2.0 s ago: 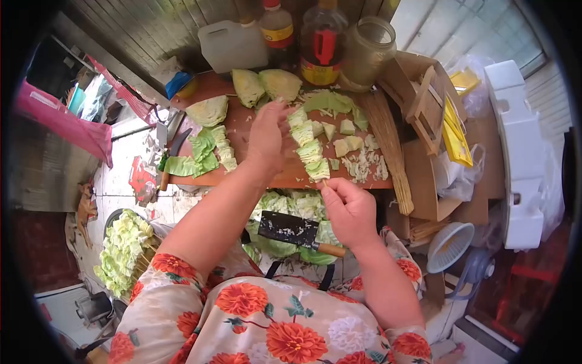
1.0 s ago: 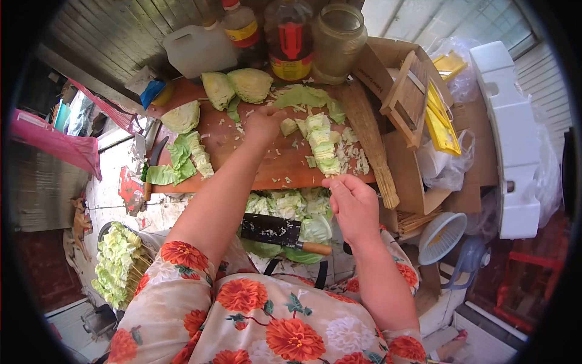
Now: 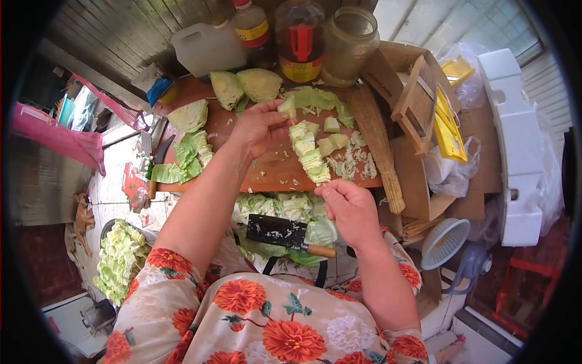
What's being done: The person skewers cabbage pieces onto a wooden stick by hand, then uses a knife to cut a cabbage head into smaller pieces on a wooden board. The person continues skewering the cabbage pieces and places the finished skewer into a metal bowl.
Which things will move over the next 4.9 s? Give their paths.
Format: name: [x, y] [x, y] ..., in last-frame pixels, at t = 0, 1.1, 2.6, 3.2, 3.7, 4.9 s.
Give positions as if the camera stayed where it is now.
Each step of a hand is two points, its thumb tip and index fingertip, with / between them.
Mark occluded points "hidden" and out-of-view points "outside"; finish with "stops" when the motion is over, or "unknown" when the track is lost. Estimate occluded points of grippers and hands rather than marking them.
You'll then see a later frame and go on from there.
skewer of stacked cabbage: [309, 153] [304, 150] [239, 151] [218, 156] [219, 149] [219, 149]
triangular green cabbage chunk: [313, 127] [313, 127] [313, 127] [313, 127] [311, 130] [321, 116]
left hand: [284, 113]/[285, 103] [267, 95]/[275, 96] [181, 103]/[190, 112] [180, 113]/[184, 111] [308, 124]/[302, 114] [313, 118]/[311, 108]
right hand: [324, 191]/[317, 195] [321, 199]/[314, 201] [255, 188]/[249, 184] [244, 193]/[244, 180] [294, 235]/[293, 220] [412, 234]/[411, 236]

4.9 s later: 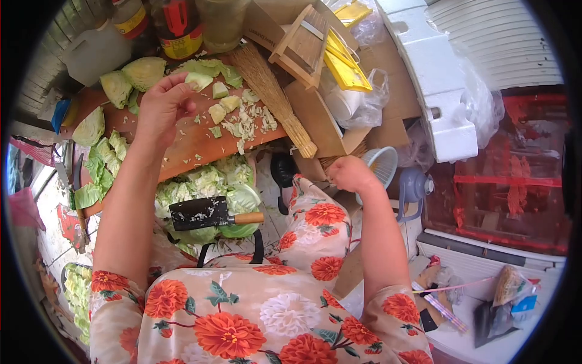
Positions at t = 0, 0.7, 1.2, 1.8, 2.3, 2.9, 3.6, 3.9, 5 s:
triangular green cabbage chunk: [198, 81] [214, 98] [206, 108] [165, 133] [150, 106] [136, 106] [151, 108] [200, 138] [255, 115]
thin wooden skewer: hidden hidden [370, 156] [175, 162] [187, 113] [173, 142] [182, 141] [188, 116] [246, 90]
thin wooden skewer: hidden hidden [376, 153] [188, 155] [209, 108] [196, 137] [211, 139] [222, 138] [281, 119]
left hand: [189, 84]/[188, 76] [202, 105]/[200, 94] [196, 111]/[199, 100] [167, 135]/[171, 115] [149, 113]/[148, 102] [139, 112]/[138, 97] [156, 119]/[152, 100] [203, 151]/[199, 129] [219, 116]/[212, 112]
right hand: [332, 172]/[333, 175] [335, 162]/[336, 166] [352, 170]/[348, 177] [210, 209]/[209, 211] [209, 151]/[205, 158] [204, 173]/[200, 176] [209, 172]/[205, 175] [212, 153]/[208, 157] [268, 131]/[261, 134]

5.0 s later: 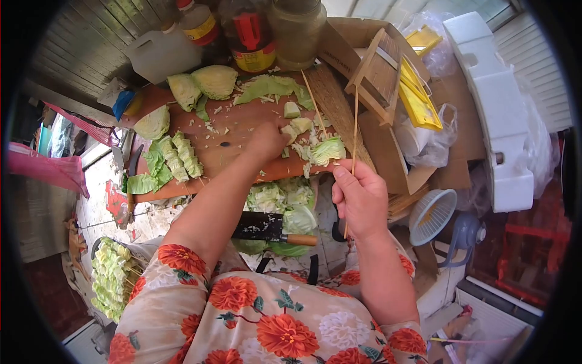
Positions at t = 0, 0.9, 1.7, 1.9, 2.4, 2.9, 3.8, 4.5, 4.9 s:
triangular green cabbage chunk: [327, 150] [310, 162] [305, 157] [302, 163] [304, 167] [327, 153] [354, 147] [316, 167] [313, 167]
pale yellow cabbage chunk: [288, 134] [273, 125] [276, 113] [265, 99] [271, 96] [326, 136] [353, 129] [312, 151] [308, 151]
small yellowish cabbage chunk: [301, 125] [301, 125] [301, 125] [301, 125] [301, 125] [303, 129] [306, 137] [277, 101] [273, 94]
thin wooden skewer: [320, 120] [299, 137] [292, 133] [286, 135] [289, 140] [322, 139] [346, 110] [301, 140] [295, 139]
thin wooden skewer: [353, 157] [335, 161] [328, 155] [324, 159] [326, 164] [350, 159] [381, 147] [338, 162] [334, 161]
left hand: [288, 136]/[282, 130] [270, 126]/[268, 120] [271, 110]/[269, 109] [256, 98]/[258, 92] [266, 99]/[267, 90] [305, 119]/[316, 121] [307, 144]/[304, 137] [274, 101]/[275, 96] [270, 98]/[269, 90]
right hand: [338, 167]/[331, 168] [320, 178]/[315, 180] [315, 175]/[309, 177] [311, 180]/[306, 181] [311, 183]/[307, 184] [334, 170]/[329, 171] [362, 162]/[356, 162] [325, 183]/[322, 185] [321, 182]/[317, 183]

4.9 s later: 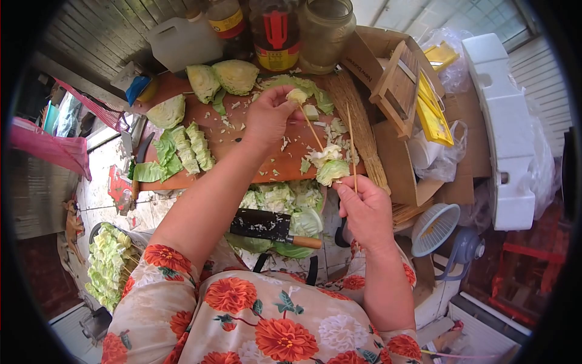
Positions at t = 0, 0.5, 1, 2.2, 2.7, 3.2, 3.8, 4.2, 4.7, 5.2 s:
triangular green cabbage chunk: [333, 171] [348, 163] [354, 161] [333, 170] [332, 173] [312, 156] [268, 178] [264, 187] [250, 146] [314, 143]
pale yellow cabbage chunk: [328, 155] [348, 148] [352, 146] [329, 155] [332, 157] [309, 139] hidden hidden hidden hidden
small yellowish cabbage chunk: [296, 96] [343, 138] [348, 135] [326, 144] [331, 146] [303, 128] hidden hidden hidden hidden
square green cabbage chunk: [311, 112] [311, 112] [310, 112] [306, 95] [329, 134] [303, 115] [281, 136] [290, 145] [248, 110] [304, 118]
thin wooden skewer: [318, 142] [345, 144] [347, 136] [322, 138] [330, 145] [307, 131] [279, 156] [277, 166] [249, 134] [310, 133]
thin wooden skewer: [354, 167] [370, 167] [377, 164] [359, 168] [360, 173] [341, 158] [314, 139] [288, 148] [266, 178] [269, 194]
left hand: [295, 99]/[293, 91] [333, 142]/[343, 132] [304, 106]/[301, 103] [304, 100]/[301, 91] [318, 138]/[324, 127] [284, 129]/[286, 108] [269, 160]/[288, 136] [272, 171]/[290, 145] [250, 128]/[250, 118] [314, 130]/[300, 124]
right hand: [339, 187]/[335, 187] [352, 179]/[346, 179] [359, 178]/[353, 178] [341, 185]/[336, 185] [340, 189]/[335, 189] [319, 174]/[313, 173] [292, 164]/[294, 157] [284, 176]/[290, 181] [274, 209]/[277, 207] [286, 226]/[285, 214]

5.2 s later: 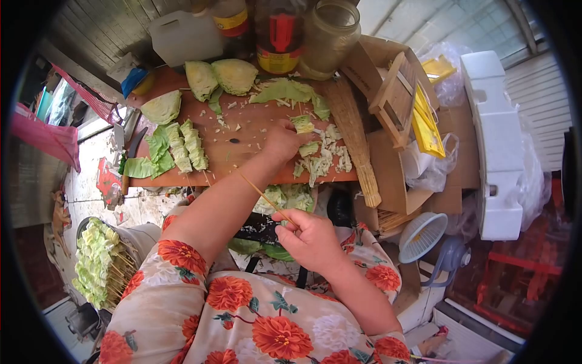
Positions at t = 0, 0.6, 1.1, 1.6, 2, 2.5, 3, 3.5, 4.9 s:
thin wooden skewer: [306, 138] [321, 142] stops
thin wooden skewer: [265, 197] [263, 199] [273, 164] [279, 161] [336, 145] hidden hidden hidden hidden
large cabbage wedge: [235, 76] [235, 76] [235, 76] [248, 70] [240, 135] [256, 154] [250, 153] [251, 152] [224, 115]
left hand: [311, 135]/[297, 128] [298, 189]/[299, 176] [216, 75]/[199, 71] [251, 76]/[231, 67] [241, 129]/[245, 113] [258, 150]/[263, 121] [245, 157]/[244, 137] [244, 161]/[244, 138] [219, 119]/[207, 103]
right hand: [281, 230]/[280, 219] [277, 235]/[275, 222] [278, 197]/[279, 189] [287, 193]/[287, 183] [340, 155]/[340, 145] [273, 156]/[271, 139] [260, 156]/[259, 144] [254, 159]/[261, 143] [265, 159]/[262, 145]

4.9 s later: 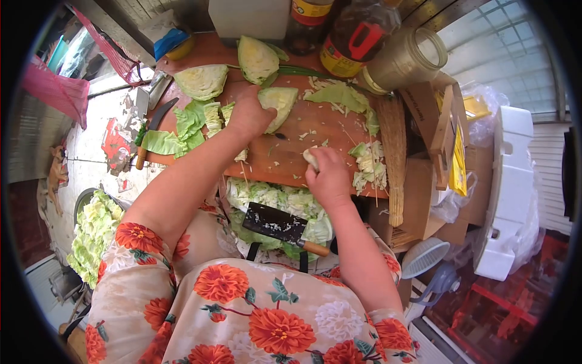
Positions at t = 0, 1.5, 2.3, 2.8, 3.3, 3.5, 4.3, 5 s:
large cabbage wedge: [276, 106] [263, 103] stops
pale cabbage heart piece: [311, 159] [303, 159] [304, 165] [300, 169] [299, 169] [299, 168] [302, 160] [298, 161]
cleaver with wooden handle: [276, 224] [330, 175] [318, 158] [318, 163] [310, 167] [308, 163] stops
left hand: [273, 111]/[260, 89] [301, 161]/[291, 157] [304, 165]/[300, 151] [297, 168]/[286, 182] [298, 168]/[288, 183] [299, 169]/[289, 183] [300, 157]/[284, 157] [297, 156]/[287, 155]
right hand: [316, 165]/[316, 151] [328, 245]/[330, 237] [311, 217]/[315, 213] [307, 229]/[310, 224] [299, 232]/[304, 228] [297, 224]/[302, 222] [315, 230]/[320, 225] [311, 231]/[315, 227]

